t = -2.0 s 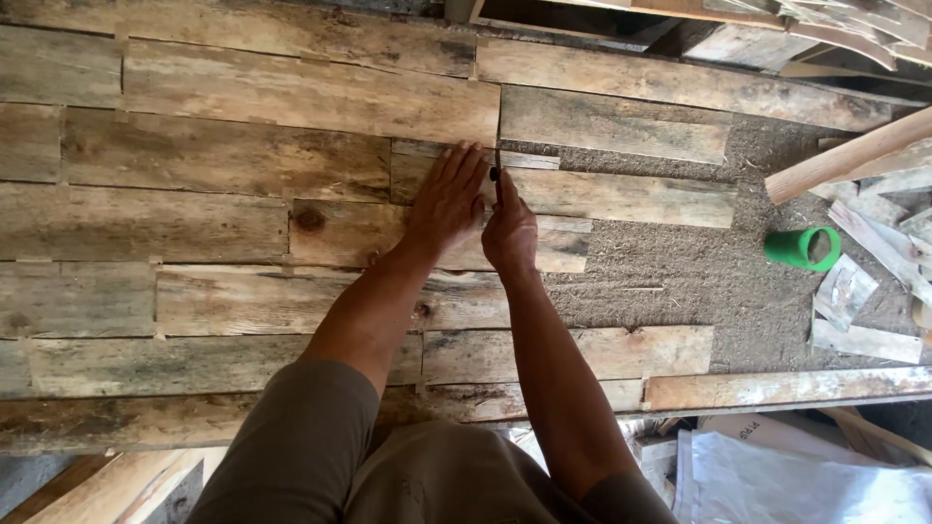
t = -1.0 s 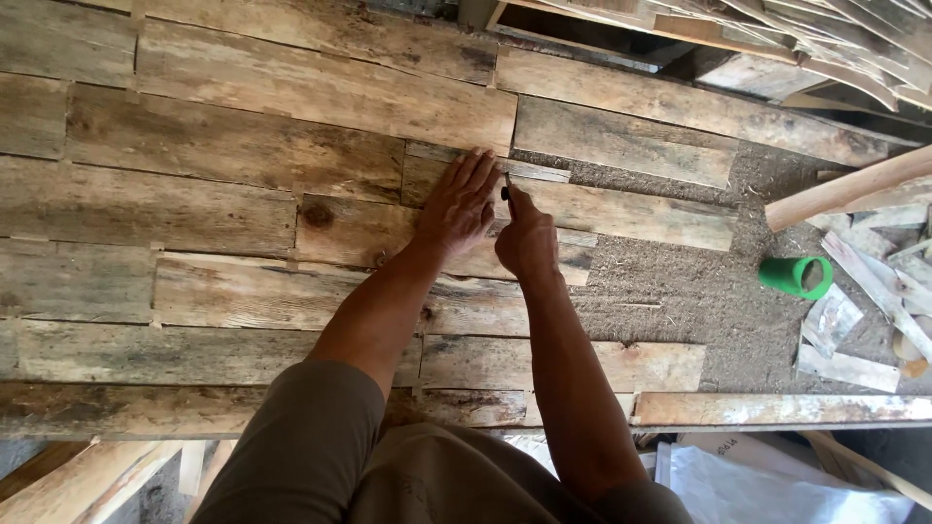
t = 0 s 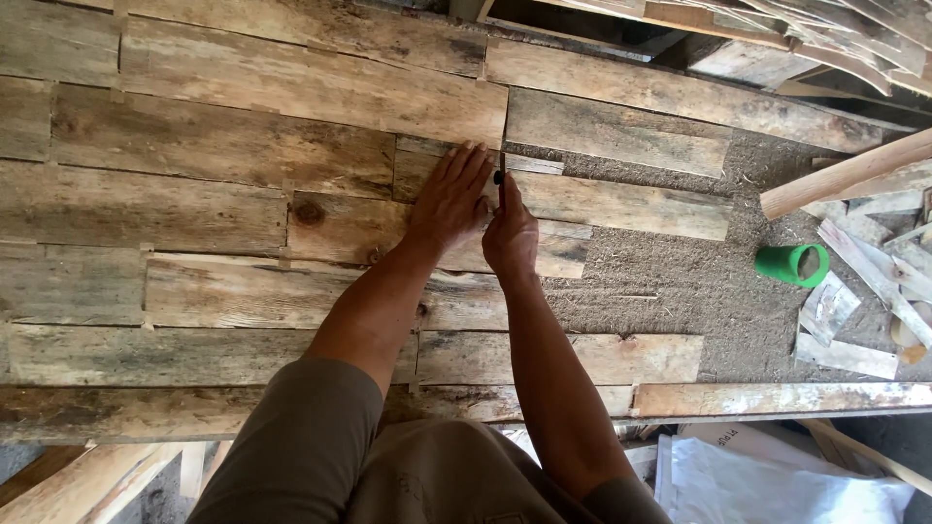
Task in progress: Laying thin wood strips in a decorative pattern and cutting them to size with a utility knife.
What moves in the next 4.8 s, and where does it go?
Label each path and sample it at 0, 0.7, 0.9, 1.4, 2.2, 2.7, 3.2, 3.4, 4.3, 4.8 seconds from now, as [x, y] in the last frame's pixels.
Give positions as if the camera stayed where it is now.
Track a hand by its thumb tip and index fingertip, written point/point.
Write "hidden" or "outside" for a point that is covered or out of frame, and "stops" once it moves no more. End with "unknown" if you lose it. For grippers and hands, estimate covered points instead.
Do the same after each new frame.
red utility knife: [501, 182] [497, 176] [498, 182] [562, 176] [552, 147] [642, 258] [661, 354] [662, 377] [686, 390] [713, 331]
short narrow grey wood offcut: [534, 164] [534, 164] [534, 164] [534, 164] [521, 158] [600, 214] [654, 309] [656, 334] [671, 334] [671, 334]
left hand: [486, 200]/[488, 153] [484, 195]/[487, 150] [484, 195]/[487, 150] [485, 196]/[491, 155] [487, 198]/[493, 157] [489, 197]/[491, 155] [493, 193]/[496, 151] [494, 194]/[497, 151] [493, 205]/[494, 160] [553, 322]/[544, 285]
right hand: [502, 206]/[508, 172] [504, 210]/[499, 164] [506, 218]/[499, 178] [555, 192]/[562, 182] [550, 149]/[546, 159] [615, 242]/[614, 241] [653, 332]/[656, 336] [657, 357]/[658, 358] [663, 376]/[674, 375] [710, 335]/[719, 327]

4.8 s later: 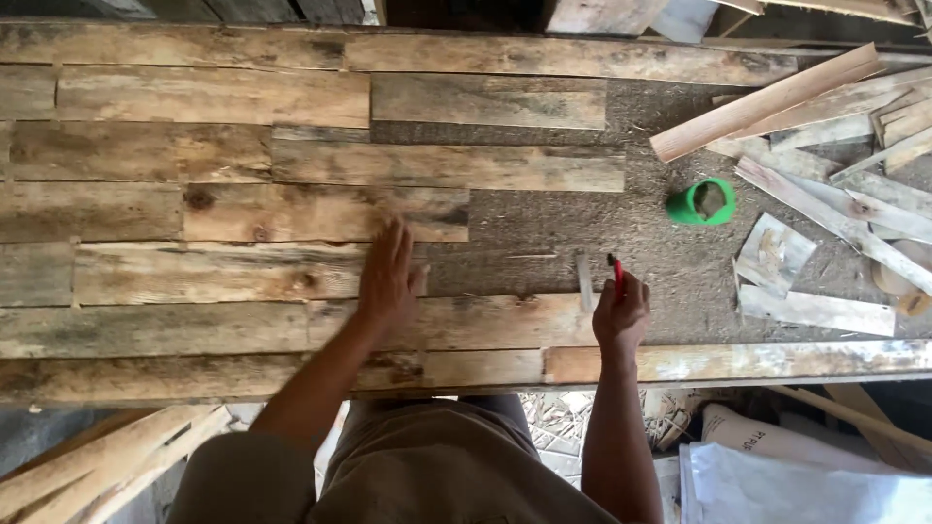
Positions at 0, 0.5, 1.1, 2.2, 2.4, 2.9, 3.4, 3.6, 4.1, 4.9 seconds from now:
red utility knife: [617, 278] [616, 266] [575, 199] [490, 162] [487, 165] [494, 166] [495, 155] [465, 161] [456, 162] [473, 161]
left hand: [427, 263]/[407, 222] [485, 294]/[460, 260] [532, 204]/[505, 173] [528, 204]/[499, 175] [528, 205]/[499, 176] [527, 205]/[500, 176] [527, 208]/[499, 177] [526, 208]/[501, 179] [522, 212]/[501, 189] [522, 208]/[498, 181]
right hand: [614, 282]/[624, 274] [620, 269]/[618, 263] [588, 199]/[579, 190] [521, 164]/[496, 157] [519, 165]/[494, 160] [542, 171]/[501, 159] [534, 162]/[501, 149] [502, 168]/[473, 157] [488, 170]/[465, 155] [507, 175]/[486, 155]

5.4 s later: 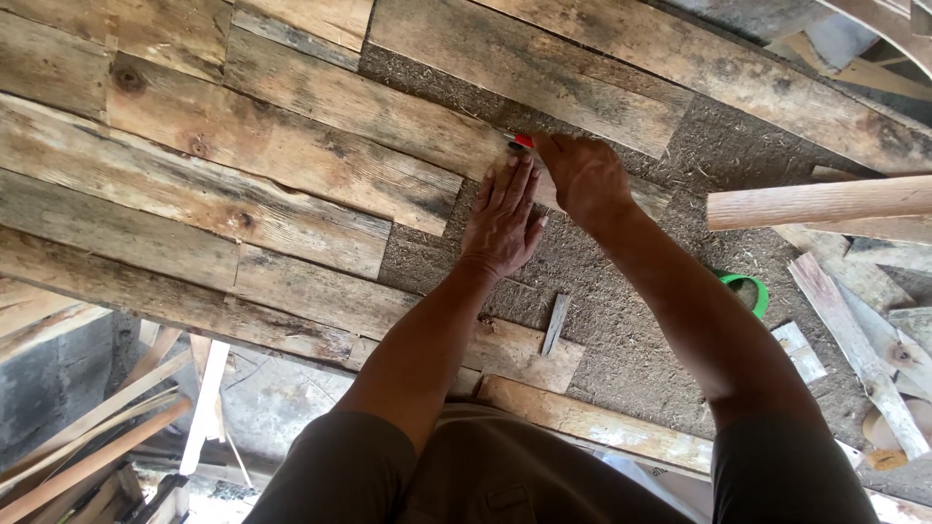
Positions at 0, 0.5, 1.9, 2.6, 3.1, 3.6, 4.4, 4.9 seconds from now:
red utility knife: [523, 141] [550, 152] [596, 175] [618, 184] [647, 188] [658, 194] [712, 210] [778, 226]
long thin wood sliver: hidden hidden hidden hidden hidden hidden [621, 177] [670, 190]
right hand: [569, 168]/[540, 135] [597, 179]/[567, 145] [637, 188]/[608, 169] [656, 199]/[629, 177] [682, 203]/[656, 184] [700, 221]/[671, 189] [750, 232]/[717, 199] [784, 235]/[779, 218]

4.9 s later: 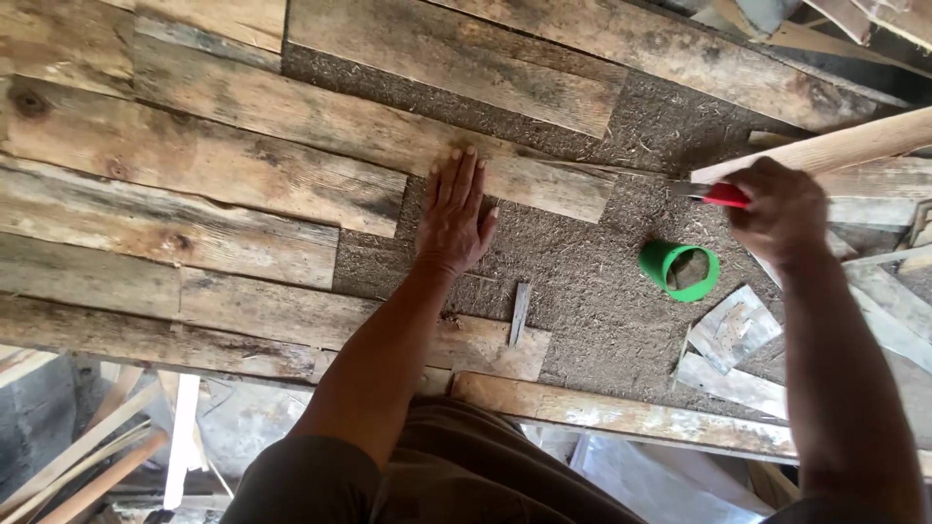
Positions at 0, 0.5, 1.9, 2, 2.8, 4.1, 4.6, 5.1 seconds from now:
red utility knife: [722, 194] [640, 166] [597, 330] [571, 327] [528, 299] [369, 250] stops
long thin wood sliver: [612, 169] [547, 161] [598, 268] [600, 291] [600, 291] [600, 291] [600, 291] hidden
wide grey-tan wood strip: [453, 63] [453, 63] [453, 63] [453, 63] [453, 63] [453, 63] [453, 63] [440, 48]
left hand: [496, 205]/[478, 155] [491, 207]/[470, 158] [191, 82]/[129, 30] [172, 72]/[116, 15] [171, 61]/outside [177, 68]/[134, 14] [178, 70]/[134, 17] [180, 75]/[128, 21]
right hand: [729, 203]/[722, 186] [660, 173]/[643, 157] [591, 329]/[604, 325] [567, 321]/[580, 318] [521, 305]/[546, 299] [372, 250]/[383, 234] [405, 181]/[422, 186] [361, 90]/[354, 28]

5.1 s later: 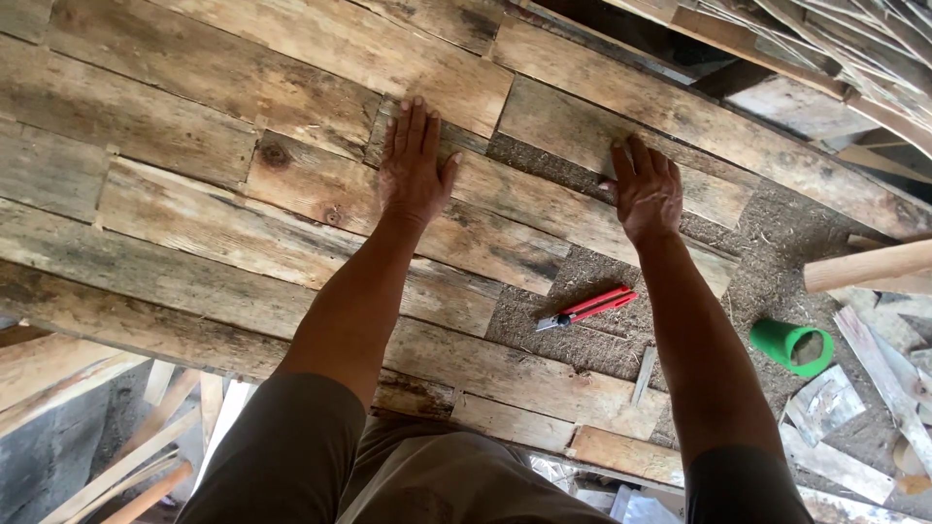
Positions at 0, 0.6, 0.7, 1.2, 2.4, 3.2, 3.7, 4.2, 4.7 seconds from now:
wide grey-tan wood strip: [626, 151] [625, 152] [625, 151] [625, 149] [676, 234] [626, 154] [623, 153] [623, 153] [614, 143]
right hand: [599, 183]/[617, 139] [609, 167]/[616, 142] [606, 168]/[615, 143] [619, 165]/[619, 145] [700, 291]/[702, 277] [627, 182]/[645, 131] [610, 192]/[633, 133] [610, 189]/[631, 135] [661, 198]/[728, 167]

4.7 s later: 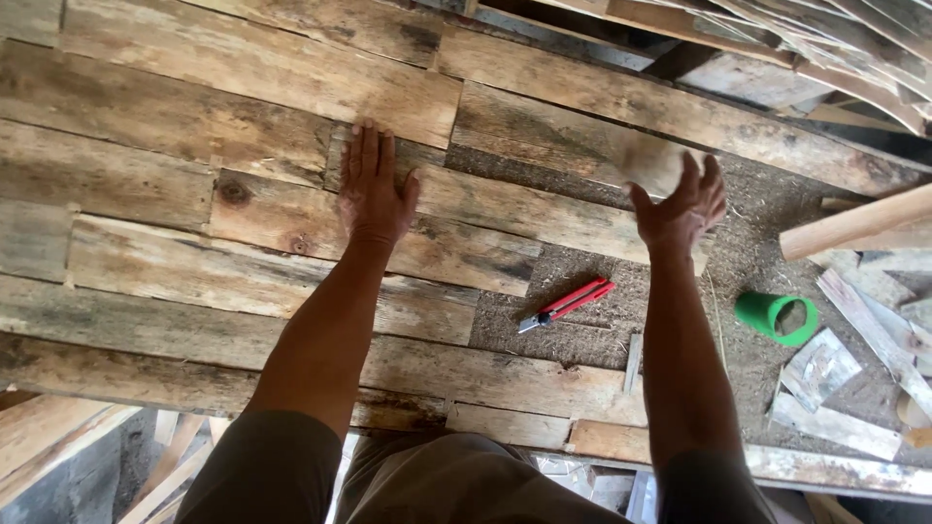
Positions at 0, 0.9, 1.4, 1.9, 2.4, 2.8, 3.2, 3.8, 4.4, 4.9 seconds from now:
right hand: [626, 189]/[687, 150] [644, 190]/[716, 164] [643, 191]/[717, 165] [629, 151]/[687, 108] [619, 147]/[674, 106] [619, 147]/[673, 107] [619, 144]/[677, 108] [614, 150]/[694, 114] [634, 215]/[630, 190] [581, 302]/[576, 290]

